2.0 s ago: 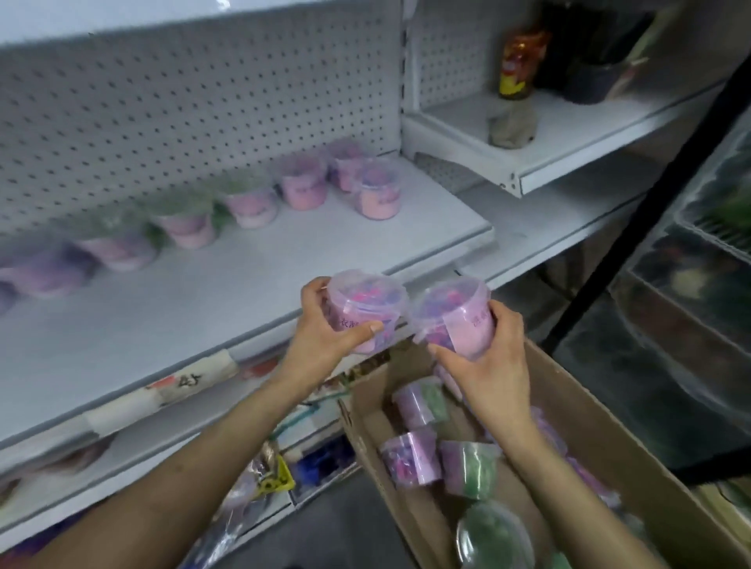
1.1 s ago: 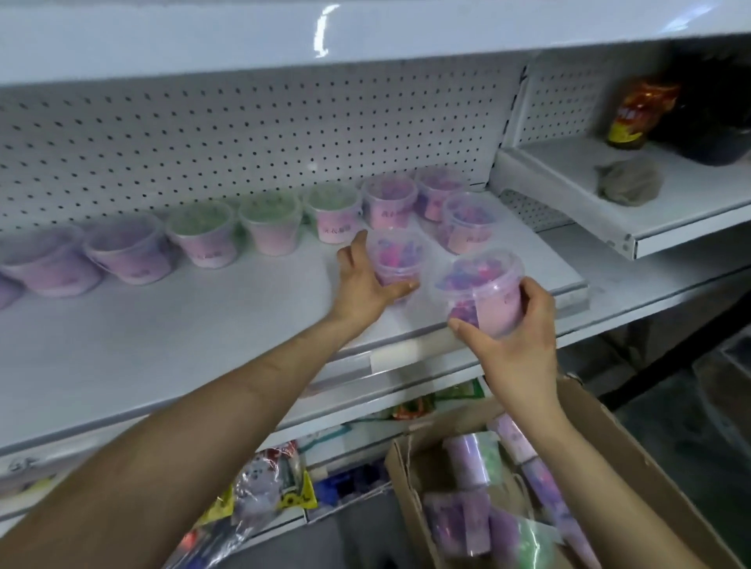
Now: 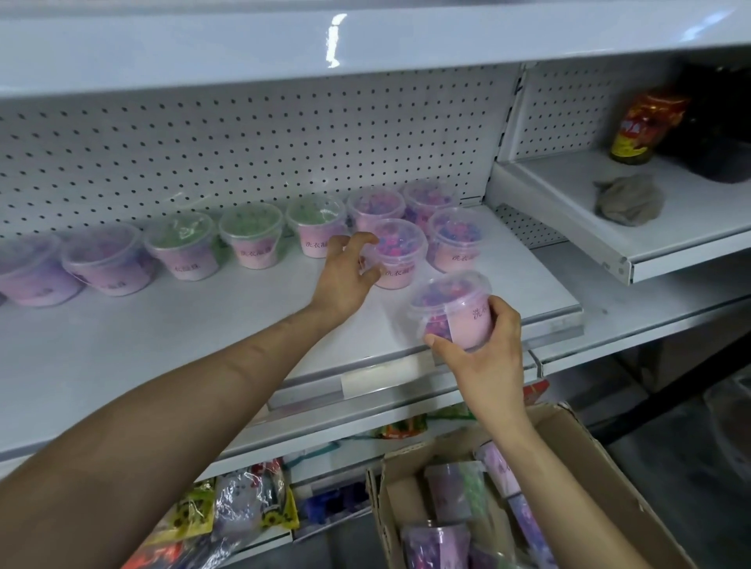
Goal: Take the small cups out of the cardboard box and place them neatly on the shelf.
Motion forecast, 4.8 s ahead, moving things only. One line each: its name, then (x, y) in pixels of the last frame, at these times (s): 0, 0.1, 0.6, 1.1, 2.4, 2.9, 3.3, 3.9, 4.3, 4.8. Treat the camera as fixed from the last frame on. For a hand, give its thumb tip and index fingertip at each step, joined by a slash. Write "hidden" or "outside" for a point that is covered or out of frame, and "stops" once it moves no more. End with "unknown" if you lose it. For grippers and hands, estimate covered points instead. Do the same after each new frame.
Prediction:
clear cup of purple-pink beads with pink label: (454, 310) (455, 310) (405, 289) (319, 286) (332, 265) stops
clear cup of purple-pink beads with pink label: (437, 547) (437, 547) (437, 547) (437, 547) (437, 547) (437, 547) (437, 547) (437, 547) (440, 563) (443, 560)
left hand: (379, 270)/(377, 242) (381, 269)/(378, 241) (368, 285)/(359, 264) (323, 295)/(306, 259) (318, 301)/(315, 251) (451, 402)/(474, 335) (453, 520)/(492, 430) (469, 527)/(456, 459) (471, 531)/(445, 465) (472, 530)/(448, 473)
right hand: (429, 336)/(483, 297) (430, 336)/(483, 298) (374, 316)/(433, 275) (323, 331)/(353, 284) (425, 295)/(416, 251) (467, 406)/(536, 355) outside outside outside/(548, 567) outside

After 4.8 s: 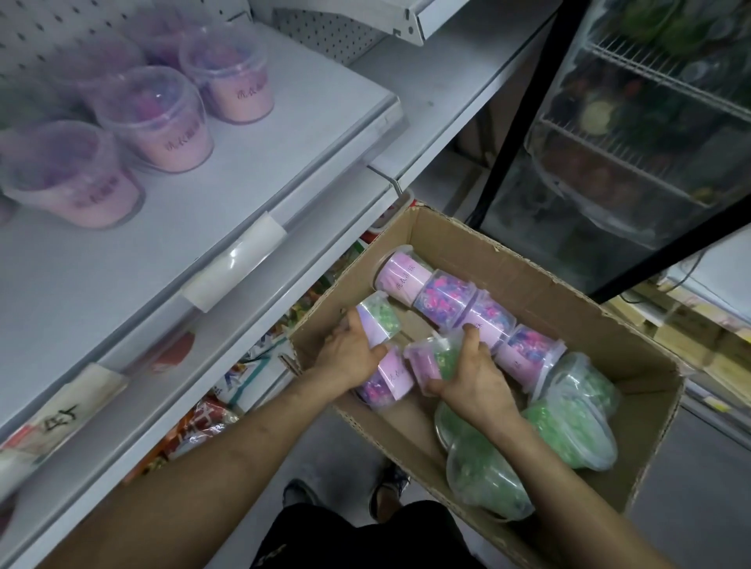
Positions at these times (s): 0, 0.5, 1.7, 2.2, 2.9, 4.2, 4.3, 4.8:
clear cup of purple-pink beads with pink label: (386, 378) (393, 372) (353, 312) (103, 308) outside outside outside outside
clear cup of green beads with pink label: (434, 361) (481, 352) (434, 284) (281, 243) (54, 282) (80, 228) (74, 233) outside
left hand: (391, 343)/(356, 316) (393, 366)/(357, 332) (354, 336)/(332, 282) (96, 341)/(61, 275) outside outside outside outside
right hand: (423, 383)/(462, 333) (462, 378)/(514, 323) (414, 319)/(464, 251) (265, 290)/(320, 187) (60, 354)/(81, 217) (102, 285)/(81, 164) (95, 288)/(73, 166) outside

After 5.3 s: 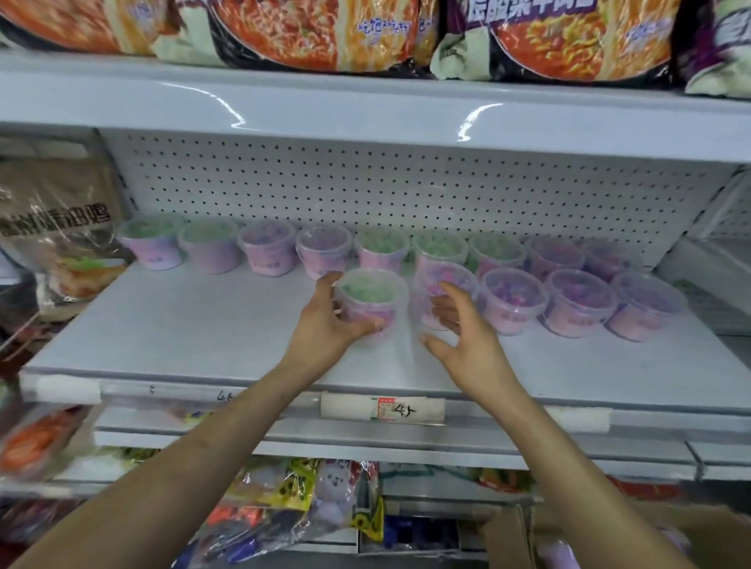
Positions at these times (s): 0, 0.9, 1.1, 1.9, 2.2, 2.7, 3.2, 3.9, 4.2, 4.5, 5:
left hand: (381, 325)/(351, 281) (370, 307)/(365, 284) (364, 304)/(365, 285) (490, 418)/(495, 321) (578, 551)/(611, 473) outside/(675, 568) outside outside outside outside outside
right hand: (422, 339)/(440, 285) (464, 325)/(455, 304) (465, 326)/(456, 303) (488, 420)/(551, 362) outside/(703, 556) outside outside outside outside outside outside

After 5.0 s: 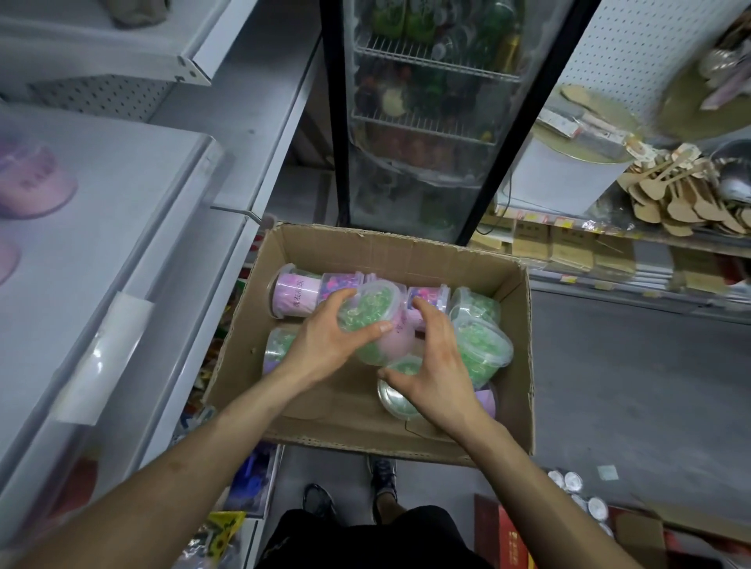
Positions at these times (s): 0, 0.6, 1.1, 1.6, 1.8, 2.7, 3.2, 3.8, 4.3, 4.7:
clear cup of green beads with pink label: (375, 319) (349, 318) (336, 316) (231, 297) (157, 356) outside outside outside outside outside
clear cup of green beads with pink label: (481, 350) (463, 348) (446, 346) (349, 271) (293, 276) outside outside outside outside hidden
left hand: (387, 325)/(356, 291) (353, 318)/(329, 287) (338, 318)/(321, 284) (216, 291)/(208, 263) (119, 357)/(110, 325) unknown
right hand: (382, 371)/(416, 305) (440, 345)/(463, 327) (431, 356)/(455, 323) (352, 300)/(346, 243) (303, 302)/(277, 244) outside outside outside outside unknown

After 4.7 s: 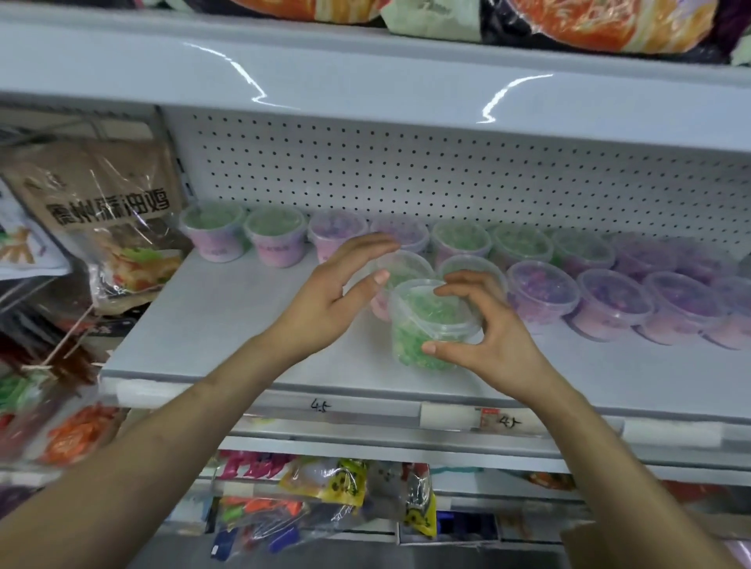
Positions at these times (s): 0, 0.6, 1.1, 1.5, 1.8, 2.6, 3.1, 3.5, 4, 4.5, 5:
clear cup of green beads with pink label: (433, 323) (330, 325) (318, 305) (316, 294) (316, 290) (327, 279) (320, 273) stops
left hand: (381, 273)/(394, 248) (313, 343)/(320, 302) (315, 326)/(315, 297) (280, 311)/(310, 293) (321, 306)/(329, 290) (313, 302)/(316, 278) (500, 359)/(511, 310) outside outside outside outside
right hand: (426, 350)/(436, 298) (310, 351)/(338, 300) (375, 331)/(378, 294) (393, 312)/(383, 290) (396, 302)/(392, 285) (401, 299)/(391, 284) (515, 365)/(551, 324) outside outside outside outside

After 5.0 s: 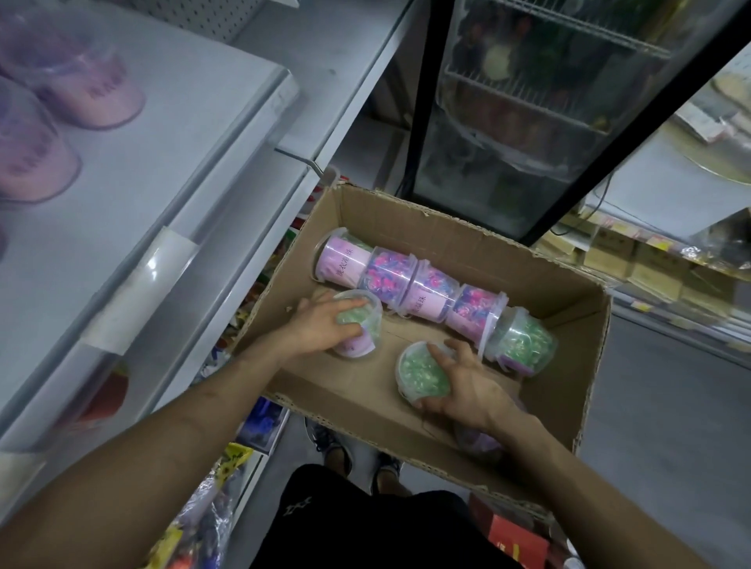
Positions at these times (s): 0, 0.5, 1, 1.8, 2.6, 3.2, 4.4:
clear cup of green beads with pink label: (356, 323) (367, 330) (307, 303) hidden outside outside hidden
clear cup of green beads with pink label: (424, 373) (422, 366) (393, 288) outside hidden hidden hidden
left hand: (361, 329)/(367, 301) (376, 350)/(369, 308) (318, 317)/(295, 270) unknown
right hand: (418, 402)/(435, 340) (413, 387)/(437, 338) (388, 322)/(407, 258) outside unknown

